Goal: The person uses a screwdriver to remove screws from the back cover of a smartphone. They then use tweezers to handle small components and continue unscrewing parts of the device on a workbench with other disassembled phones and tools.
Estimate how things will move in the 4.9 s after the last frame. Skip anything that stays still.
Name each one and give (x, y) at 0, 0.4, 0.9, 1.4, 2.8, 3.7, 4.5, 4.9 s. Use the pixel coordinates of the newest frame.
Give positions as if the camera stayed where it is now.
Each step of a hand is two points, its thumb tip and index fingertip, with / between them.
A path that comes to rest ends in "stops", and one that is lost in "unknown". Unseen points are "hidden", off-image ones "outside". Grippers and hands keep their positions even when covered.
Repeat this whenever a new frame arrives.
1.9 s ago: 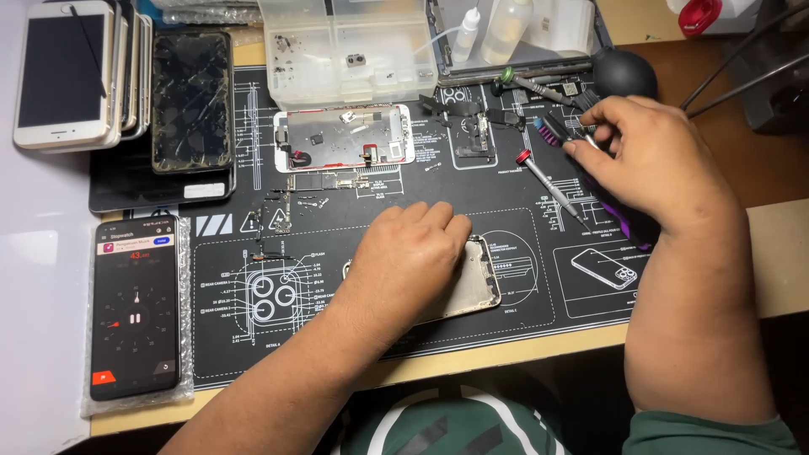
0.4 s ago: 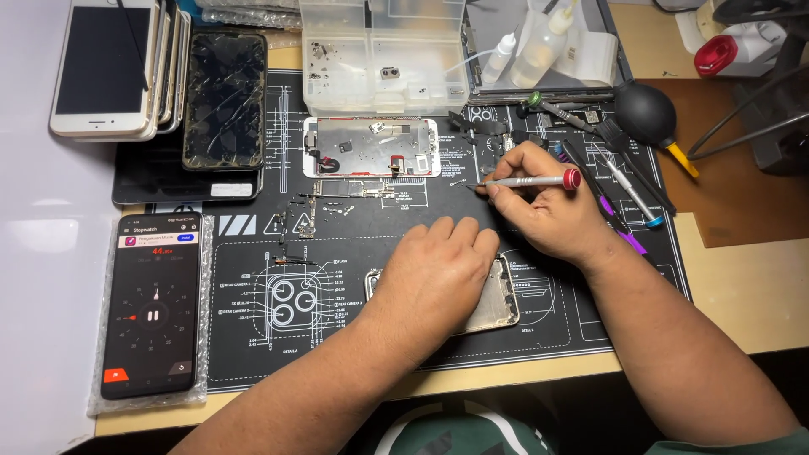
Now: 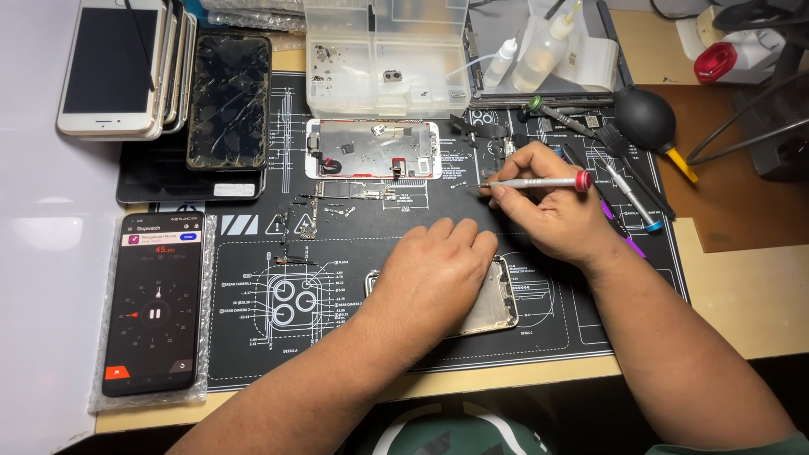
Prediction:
silver screwdriver with red cap: (538, 183) (585, 195) (583, 309) (545, 318) (545, 312) (554, 311) (550, 311) (547, 312)
right hand: (497, 186)/(503, 180) (531, 199)/(528, 186) (569, 303)/(540, 279) (537, 318)/(535, 303) (535, 311)/(534, 298) stops

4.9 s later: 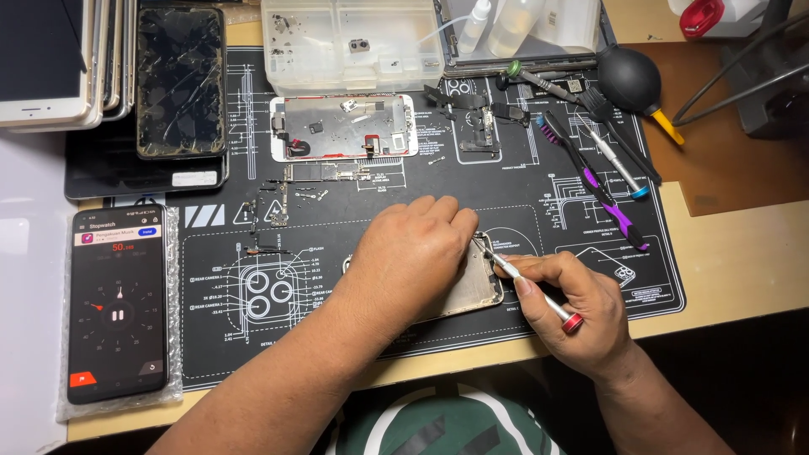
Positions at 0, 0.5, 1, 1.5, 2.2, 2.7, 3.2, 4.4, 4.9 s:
silver screwdriver with red cap: (532, 288) (532, 291) (538, 289) (530, 291) (530, 291) (529, 291) (531, 291) (519, 311) (514, 292)
silver phone back cover: (461, 283) (461, 283) (457, 285) (449, 287) (448, 287) (447, 286) (446, 286) (452, 296) (449, 295)
left hand: (444, 236)/(449, 244) (444, 234)/(448, 242) (455, 235)/(439, 241) (466, 238)/(456, 233) (463, 239)/(457, 237) (462, 239)/(455, 238) (462, 238)/(455, 234) (432, 236)/(434, 241) (457, 230)/(438, 233)
right hand: (524, 284)/(518, 273) (522, 286)/(520, 277) (524, 291)/(530, 271) (517, 294)/(523, 276) (514, 294)/(519, 278) (516, 294)/(519, 276) (516, 293)/(520, 275) (506, 309)/(516, 297) (505, 297)/(508, 283)

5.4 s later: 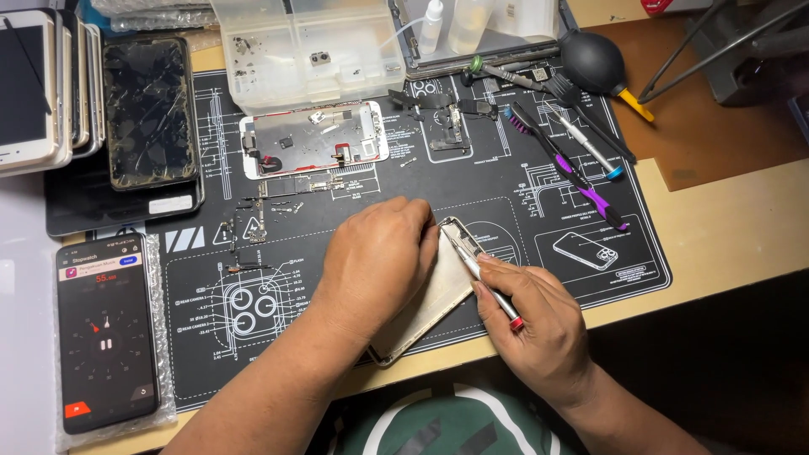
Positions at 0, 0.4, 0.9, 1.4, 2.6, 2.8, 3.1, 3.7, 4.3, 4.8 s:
silver screwdriver with red cap: (487, 282) (486, 282) (485, 282) (485, 283) (484, 282) (484, 282) (486, 280) (483, 264) stops
right hand: (479, 288)/(480, 274) (480, 288)/(480, 274) (480, 288)/(479, 274) (478, 288)/(478, 272) (479, 288)/(479, 272) (479, 288)/(479, 272) (480, 287)/(481, 268) (484, 276)/(492, 259) stops

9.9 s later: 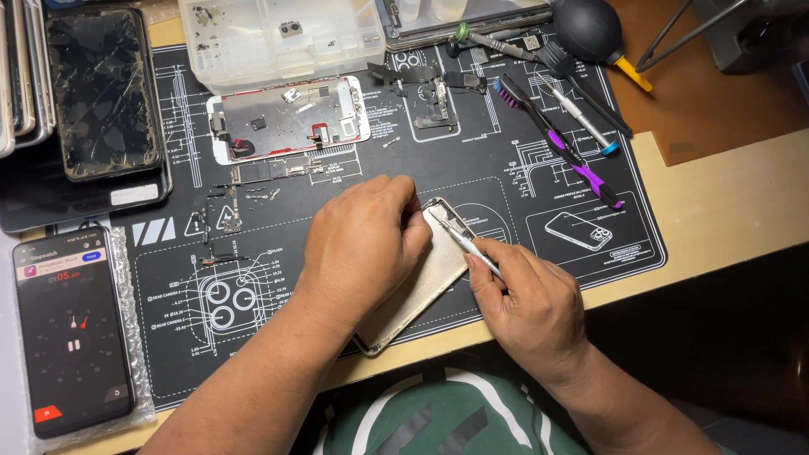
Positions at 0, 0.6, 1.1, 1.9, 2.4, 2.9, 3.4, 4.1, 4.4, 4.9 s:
silver screwdriver with red cap: (474, 250) (481, 254) (489, 258) (480, 254) (479, 254) (494, 254) (488, 252) (485, 253) stops
left hand: (413, 212)/(398, 217) (412, 213)/(400, 218) (426, 222)/(420, 196) (426, 216)/(418, 209) (425, 217)/(417, 210) (404, 205)/(403, 194) (416, 218)/(396, 224) (408, 212)/(400, 219) stops

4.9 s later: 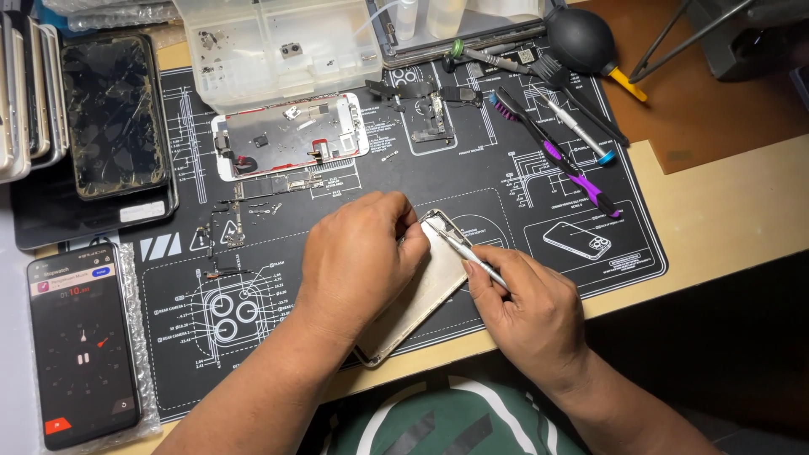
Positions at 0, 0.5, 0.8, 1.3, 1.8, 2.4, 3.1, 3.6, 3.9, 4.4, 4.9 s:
silver screwdriver with red cap: (478, 262) (467, 254) (473, 260) (460, 243) (474, 256) (450, 245) (471, 265) (462, 258) (465, 263) (453, 252) (489, 264)

